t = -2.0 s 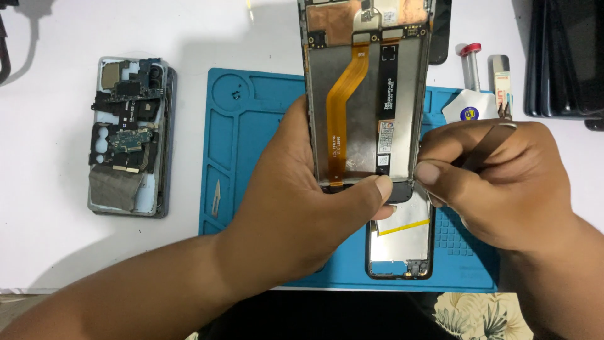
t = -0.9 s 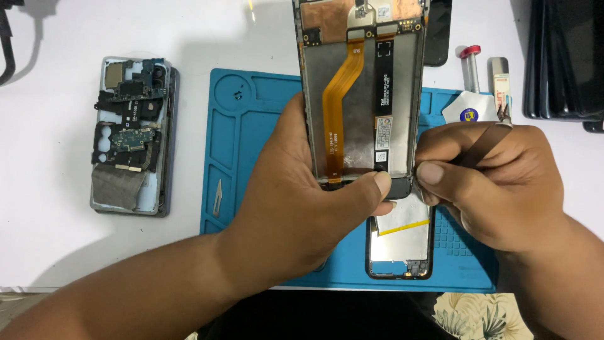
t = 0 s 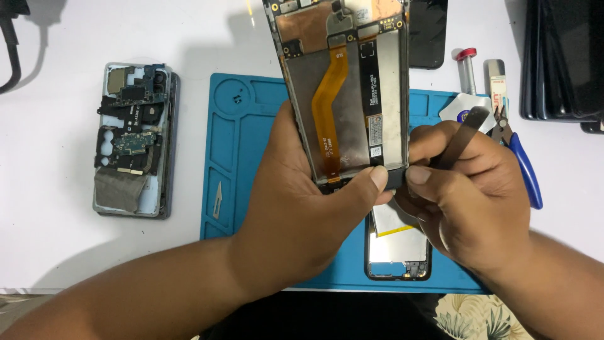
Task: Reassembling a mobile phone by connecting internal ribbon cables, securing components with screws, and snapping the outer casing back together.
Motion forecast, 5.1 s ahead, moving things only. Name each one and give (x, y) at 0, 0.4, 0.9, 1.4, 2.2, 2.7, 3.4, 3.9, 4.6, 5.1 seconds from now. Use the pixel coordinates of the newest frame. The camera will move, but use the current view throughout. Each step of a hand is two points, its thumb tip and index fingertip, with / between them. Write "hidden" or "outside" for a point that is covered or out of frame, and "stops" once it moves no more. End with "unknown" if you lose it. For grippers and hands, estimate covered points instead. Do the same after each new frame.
phone chassis with orange ribbon cable: (343, 90) (346, 85) (355, 83) (353, 80) (312, 65) (310, 57) (319, 74) (299, 62) (275, 53) (276, 59)
curved metal tweezers: (444, 161) (440, 162) (453, 153) (449, 153) (492, 81) (463, 131) (457, 160) (451, 191) stops
silver screwdriver with red cap: (467, 76) (467, 76) (467, 76) (467, 76) (467, 76) (467, 76) (467, 76) (467, 76) (497, 95) (438, 148)
left hand: (381, 177)/(343, 103) (377, 170)/(349, 101) (386, 193)/(357, 83) (368, 176)/(356, 92) (347, 143)/(326, 70) (337, 131)/(320, 64) (338, 153)/(334, 86) (329, 132)/(312, 65) (311, 118)/(294, 71) (307, 119)/(291, 71)
right hand: (416, 172)/(409, 162) (401, 163)/(409, 167) (412, 152)/(419, 159) (410, 150)/(417, 159) (480, 81)/(446, 110) (461, 132)/(471, 117) (370, 188)/(365, 160) (510, 49)/(518, 45) (555, 14)/(546, 52) (415, 214)/(400, 142)

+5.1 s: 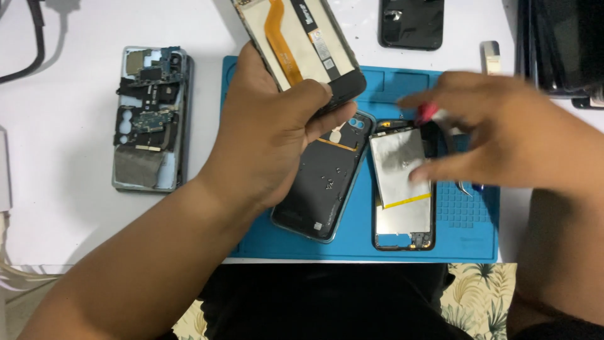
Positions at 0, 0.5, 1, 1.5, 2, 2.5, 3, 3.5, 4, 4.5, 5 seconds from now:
phone chassis with orange ribbon cable: (294, 28) (306, 39) (306, 41) (304, 34) (309, 36) (317, 38) (323, 48) (348, 64) (353, 69) stops
silver screwdriver with red cap: (442, 117) (416, 122) (414, 130) (438, 120) (494, 37) (468, 47) (507, 45) (484, 96) (464, 115) (455, 125) (417, 151)
silver battery with yellow strip: (400, 168) (408, 166) (408, 162) (403, 185) stops
left hand: (324, 83)/(307, 43) (331, 88)/(312, 47) (333, 88)/(315, 44) (331, 86)/(317, 39) (338, 89)/(318, 39) (342, 96)/(322, 45) (348, 105)/(333, 54) (369, 124)/(358, 72) (369, 127)/(365, 72) (369, 129)/(364, 81) (368, 130)/(362, 91)
right hand: (421, 182)/(405, 116) (413, 186)/(410, 120) (410, 186)/(407, 122) (413, 144)/(420, 136) (448, 49)/outside (441, 57)/outside (477, 51)/(461, 62) (442, 107)/(431, 100) (420, 130)/(414, 117) (410, 144)/(430, 127) (400, 184)/(454, 141)

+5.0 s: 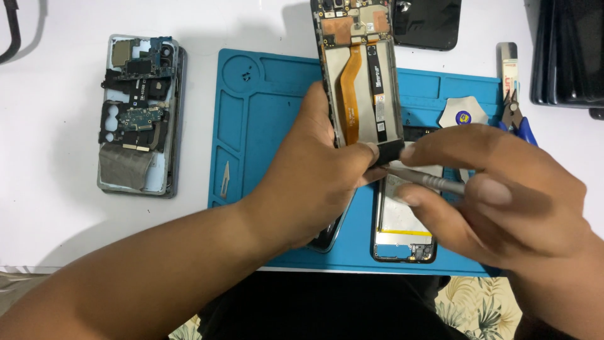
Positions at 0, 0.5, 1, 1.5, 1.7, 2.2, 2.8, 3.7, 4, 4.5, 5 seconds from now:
phone chassis with orange ribbon cable: (360, 76) (357, 75) (353, 78) (354, 82) (355, 84) (351, 66) (328, 65) (317, 78) stops
silver screwdriver with red cap: (434, 181) (433, 181) (413, 185) (420, 181) (427, 178) (459, 175) (466, 191) (419, 197) (411, 199) (426, 200) (429, 198)
left hand: (375, 143)/(370, 99) (373, 141)/(366, 105) (370, 142)/(361, 108) (371, 151)/(359, 117) (379, 147)/(358, 105) (378, 125)/(363, 88) (370, 113)/(383, 69) (326, 83)/(356, 46) (328, 85)/(361, 48) (326, 87)/(362, 49) (325, 80)/(363, 48)
right hand: (408, 206)/(484, 181) (430, 205)/(466, 166) (402, 207)/(429, 199) (420, 199)/(447, 179) (394, 200)/(449, 180) (432, 196)/(521, 161) (455, 215)/(526, 175) (429, 246)/(433, 196) (420, 231)/(424, 201) (415, 239)/(436, 194) (413, 227)/(456, 199)

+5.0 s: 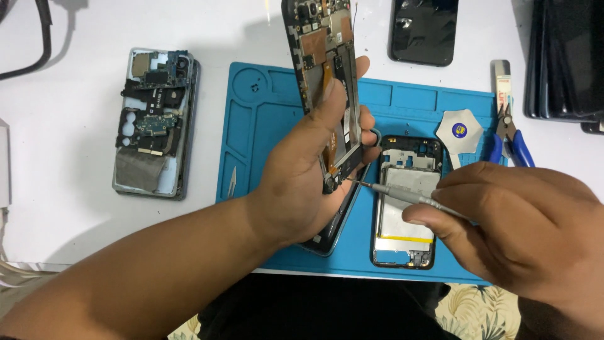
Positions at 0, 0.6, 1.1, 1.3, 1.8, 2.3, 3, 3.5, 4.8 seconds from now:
phone chassis with orange ribbon cable: (326, 91) (328, 89) (328, 86) (328, 88) (327, 86) (326, 86) (324, 88) (327, 84) (410, 188)
silver screwdriver with red cap: (425, 201) (425, 202) (418, 200) (414, 198) (414, 197) (419, 197) (412, 196) (451, 200) (500, 130)
left hand: (330, 92)/(365, 64) (329, 89)/(369, 64) (331, 91)/(368, 62) (332, 94)/(368, 64) (333, 90)/(367, 62) (330, 91)/(364, 63) (330, 91)/(364, 63) (324, 76)/(378, 56) (407, 145)/(401, 173)
right hand: (410, 229)/(450, 203) (414, 229)/(438, 197) (409, 227)/(438, 202) (424, 223)/(436, 202) (419, 220)/(439, 203) (417, 216)/(441, 196) (409, 220)/(433, 201) (436, 219)/(436, 172) (455, 140)/(445, 126)

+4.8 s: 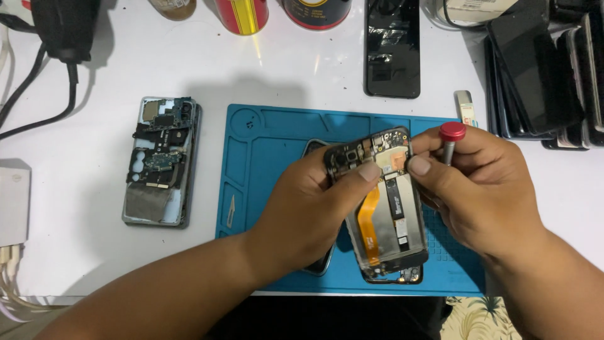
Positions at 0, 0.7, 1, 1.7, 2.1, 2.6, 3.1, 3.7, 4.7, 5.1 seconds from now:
phone chassis with orange ribbon cable: (379, 203) (373, 220) (370, 222) (374, 225) (374, 229) (371, 231) (371, 232) (371, 230) (410, 251) (407, 251)
silver screwdriver with red cap: (448, 151) (440, 171) (448, 182) (451, 180) (451, 178) (450, 183) (440, 190) (409, 160) (409, 178) (409, 180)
left hand: (371, 167)/(369, 191) (369, 173)/(372, 172) (370, 177)/(375, 176) (376, 184)/(380, 182) (377, 186)/(381, 187) (378, 188)/(376, 191) (379, 188)/(373, 191) (365, 172)/(359, 189) (360, 197)/(368, 213) (361, 200)/(362, 219)
right hand: (414, 161)/(405, 150) (414, 182)/(405, 159) (409, 186)/(408, 170) (414, 191)/(419, 173) (410, 191)/(410, 178) (398, 188)/(405, 198) (397, 181)/(411, 204) (391, 165)/(396, 190) (381, 196)/(393, 209) (380, 196)/(391, 212)

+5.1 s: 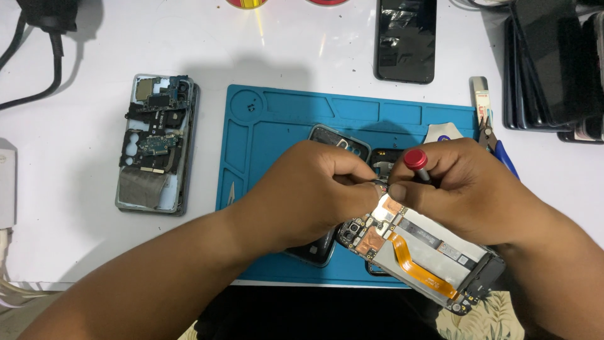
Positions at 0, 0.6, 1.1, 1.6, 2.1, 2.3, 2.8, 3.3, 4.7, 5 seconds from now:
phone chassis with orange ribbon cable: (418, 247) (408, 234) (395, 237) (404, 254) (406, 254) (405, 253) (406, 253) (407, 252) (368, 226) (362, 221)
silver screwdriver with red cap: (422, 172) (433, 156) (428, 161) (423, 178) (422, 178) (421, 179) (421, 179) (422, 178) (412, 154) (413, 156)
left hand: (371, 193)/(372, 212) (373, 184)/(401, 180) (382, 195)/(403, 165) (367, 198)/(380, 199) (370, 196)/(379, 199) (367, 195)/(379, 198) (368, 194)/(379, 194) (372, 192)/(385, 198) (354, 149)/(374, 142) (357, 151)/(375, 147)
right hand: (390, 188)/(401, 205) (401, 168)/(403, 183) (395, 173)/(398, 188) (389, 189)/(398, 208) (388, 190)/(399, 208) (385, 191)/(398, 207) (385, 190)/(402, 208) (386, 189)/(399, 207) (392, 157)/(407, 174) (390, 162)/(401, 176)

